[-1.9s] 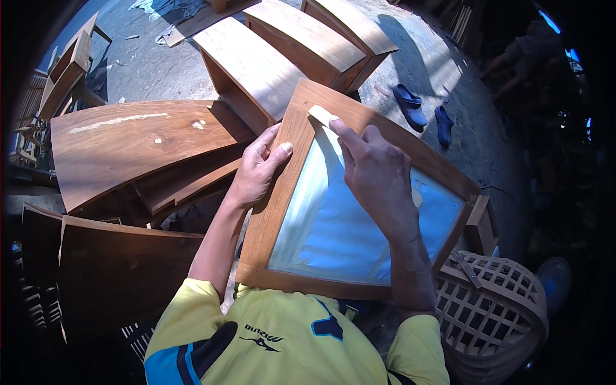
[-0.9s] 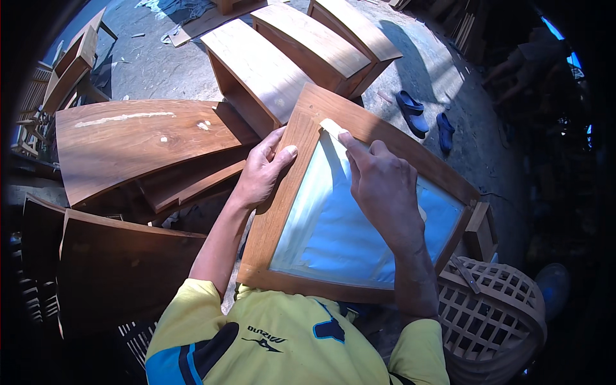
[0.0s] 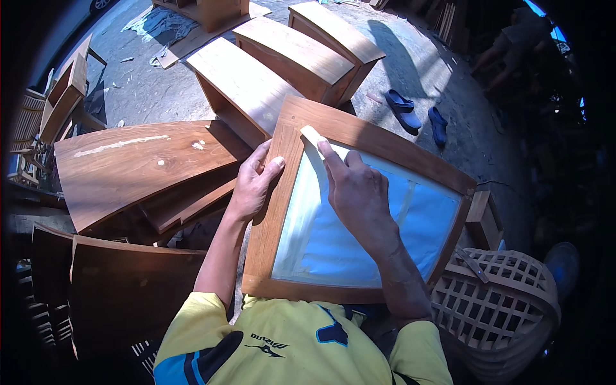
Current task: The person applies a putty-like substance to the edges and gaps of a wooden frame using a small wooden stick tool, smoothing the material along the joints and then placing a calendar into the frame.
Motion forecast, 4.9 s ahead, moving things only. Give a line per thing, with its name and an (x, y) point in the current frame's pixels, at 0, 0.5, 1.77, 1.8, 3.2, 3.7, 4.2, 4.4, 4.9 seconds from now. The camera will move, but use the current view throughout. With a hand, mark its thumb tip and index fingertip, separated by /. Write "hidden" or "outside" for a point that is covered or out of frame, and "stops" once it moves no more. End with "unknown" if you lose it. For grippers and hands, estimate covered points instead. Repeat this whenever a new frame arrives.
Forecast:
wooden door frame with paper-masked panel: (352, 212) (361, 212) (368, 203) (370, 203) (362, 195) (365, 194) (377, 200) (385, 202) (385, 204)
flat wooden putty stick: (317, 140) (320, 137) (436, 272) (434, 270) (569, 243) (567, 250) (478, 285) (442, 289) (439, 293)
left hand: (282, 158)/(283, 140) (286, 156)/(286, 137) (271, 139)/(271, 121) (265, 147)/(266, 127) (255, 170)/(252, 154) (257, 166)/(253, 150) (267, 150)/(242, 114) (349, 118)/(347, 79) (386, 124)/(362, 115)
right hand: (332, 171)/(325, 148) (335, 166)/(327, 143) (435, 272)/(434, 272) (433, 271)/(430, 272) (589, 256)/(563, 249) unknown

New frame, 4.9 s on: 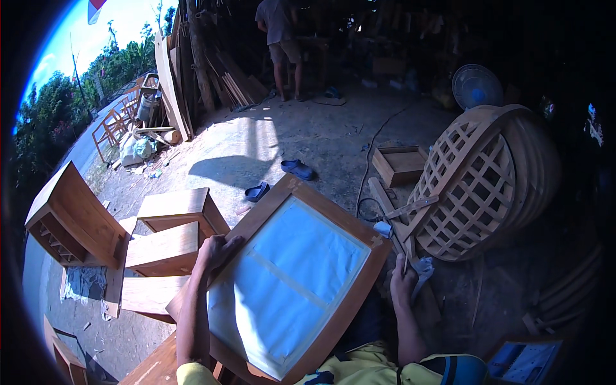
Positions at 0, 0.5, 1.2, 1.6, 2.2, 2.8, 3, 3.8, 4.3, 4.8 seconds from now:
wooden door frame with paper-masked panel: (287, 283) (285, 286) (250, 240) (270, 272) (263, 294) (273, 295) (285, 293) (284, 296) (269, 291) (266, 285)
flat wooden putty stick: (405, 265) (409, 264) (372, 167) (319, 154) (360, 203) (386, 311) (377, 309) (421, 298) hidden hidden
left hand: (239, 240)/(228, 248) (236, 241)/(224, 250) (167, 225)/(178, 240) (216, 305)/(224, 306) (207, 325)/(203, 328) (207, 289)/(184, 281) (285, 250)/(276, 229) (301, 247)/(303, 231) (259, 269)/(256, 250) (242, 279)/(234, 265)
right hand: (403, 254)/(395, 272) (399, 249)/(395, 258) (352, 163)/(350, 158) (301, 161)/(302, 158) (350, 217)/(350, 213) (393, 320)/(391, 304) (387, 321)/(383, 305) (423, 302)/(421, 296) (382, 314)/(382, 315) (382, 314)/(390, 310)

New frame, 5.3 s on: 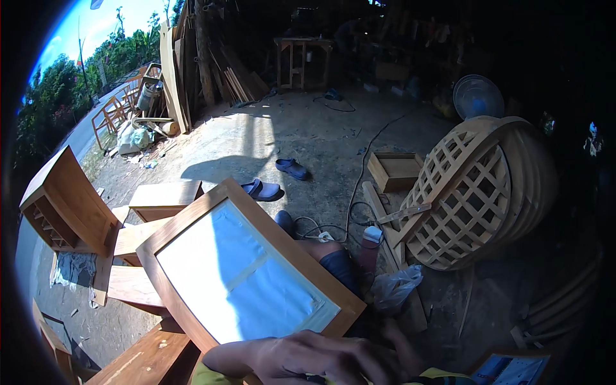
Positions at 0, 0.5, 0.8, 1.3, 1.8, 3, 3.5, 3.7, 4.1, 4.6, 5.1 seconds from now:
wooden door frame with paper-masked panel: (244, 277) (244, 277) (244, 277) (249, 295) (250, 296) (250, 298) (252, 299) stops
flat wooden putty stick: hidden hidden (410, 330) (364, 321) (359, 320) (360, 317) (365, 326) (373, 328) (369, 325) (360, 313) (368, 327)
left hand: outside outside/(354, 383) (328, 307)/(324, 303) (297, 239)/(287, 236) (296, 239)/(285, 236) (296, 240)/(286, 237) (296, 238)/(287, 234) (298, 239)/(288, 235) (298, 239)/(288, 236) (299, 240)/(288, 236) (217, 221)/(210, 203)
right hand: (372, 324)/(376, 323) (384, 324)/(382, 323) (410, 326)/(405, 320) (375, 335)/(370, 321) (370, 334)/(364, 320) (373, 329)/(367, 316) (375, 340)/(371, 324) (380, 342)/(375, 327) (380, 337)/(374, 323) (374, 326)/(367, 313) (381, 338)/(375, 325)

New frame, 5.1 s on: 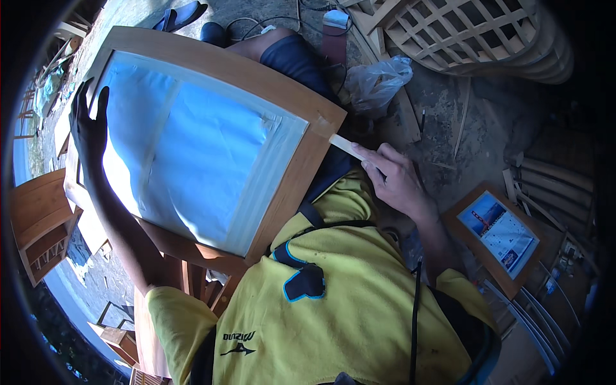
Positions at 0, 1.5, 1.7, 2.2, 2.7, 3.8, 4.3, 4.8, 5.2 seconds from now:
wooden door frame with paper-masked panel: (193, 146) (175, 135) (144, 117) (171, 110) (203, 144) (224, 133) (204, 136) (219, 131) (222, 128)
flat wooden putty stick: (348, 148) (236, 31) outside outside (137, 69) (384, 121) (353, 121) (372, 128) (388, 135)
left hand: (104, 92)/(90, 81) (95, 194)/(101, 180) (84, 210)/(88, 193) (206, 232)/(214, 216) (246, 263)/(263, 262) (107, 119)/(115, 126) (105, 118)/(112, 128) (118, 112)/(123, 125) (112, 106)/(114, 109)
right hand: (370, 165)/(358, 144) (225, 41)/(254, 45) outside (149, 6)/outside (145, 78)/(154, 64) (393, 130)/(391, 125) (364, 126)/(363, 122) (346, 122)/(346, 117) (395, 144)/(392, 140)

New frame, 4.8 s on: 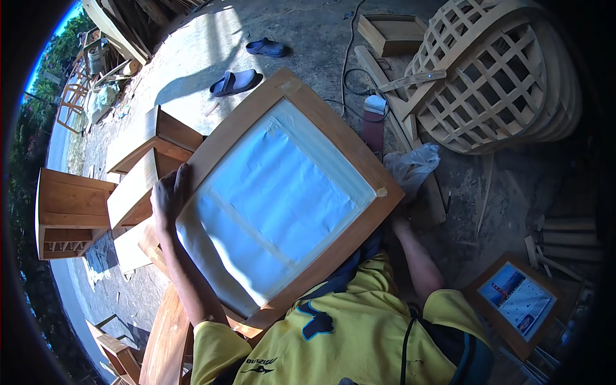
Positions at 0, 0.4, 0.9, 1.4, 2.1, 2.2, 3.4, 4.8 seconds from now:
flat wooden putty stick: (401, 210) (415, 216) (409, 202) (396, 188) (397, 183) (396, 184) (404, 195) (343, 102)
left hand: (183, 166)/(184, 177) (177, 158)/(177, 160) (217, 135)/(205, 135) (218, 135)/(204, 143) (220, 135)/(205, 144) (220, 135)/(204, 143) (220, 135)/(205, 146) outside
right hand: (379, 203)/(379, 199) (421, 224)/(418, 220) (419, 217)/(415, 200) (412, 211)/(408, 194) (415, 207)/(408, 189) (414, 205)/(406, 187) (419, 217)/(412, 199) (360, 123)/(355, 111)

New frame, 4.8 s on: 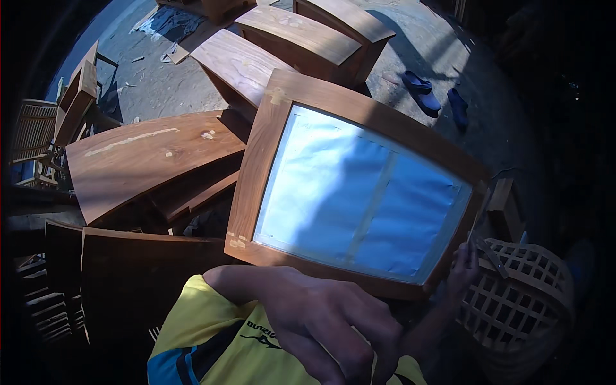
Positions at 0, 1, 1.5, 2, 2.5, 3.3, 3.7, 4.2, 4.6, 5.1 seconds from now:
wooden door frame with paper-masked panel: (358, 191) (341, 195) (343, 194) (341, 202) (340, 201) (338, 210) stops
flat wooden putty stick: (474, 229) (292, 98) (293, 100) (291, 103) (486, 199) (270, 252) (260, 248) (257, 246) (257, 246) (266, 252)
left hand: outside (258, 174)/(259, 169) (260, 173)/(260, 166) (258, 175)/(261, 167) (238, 160)/(252, 157) (241, 200)/(258, 185) stops
right hand: (464, 249)/(468, 239) (314, 115)/(308, 102) (318, 117)/(310, 104) (312, 114)/(311, 104) (477, 218)/(479, 204) (301, 273)/(277, 251) (295, 272)/(270, 249) (288, 267)/(268, 246) (287, 266)/(265, 244) (298, 274)/(276, 252)

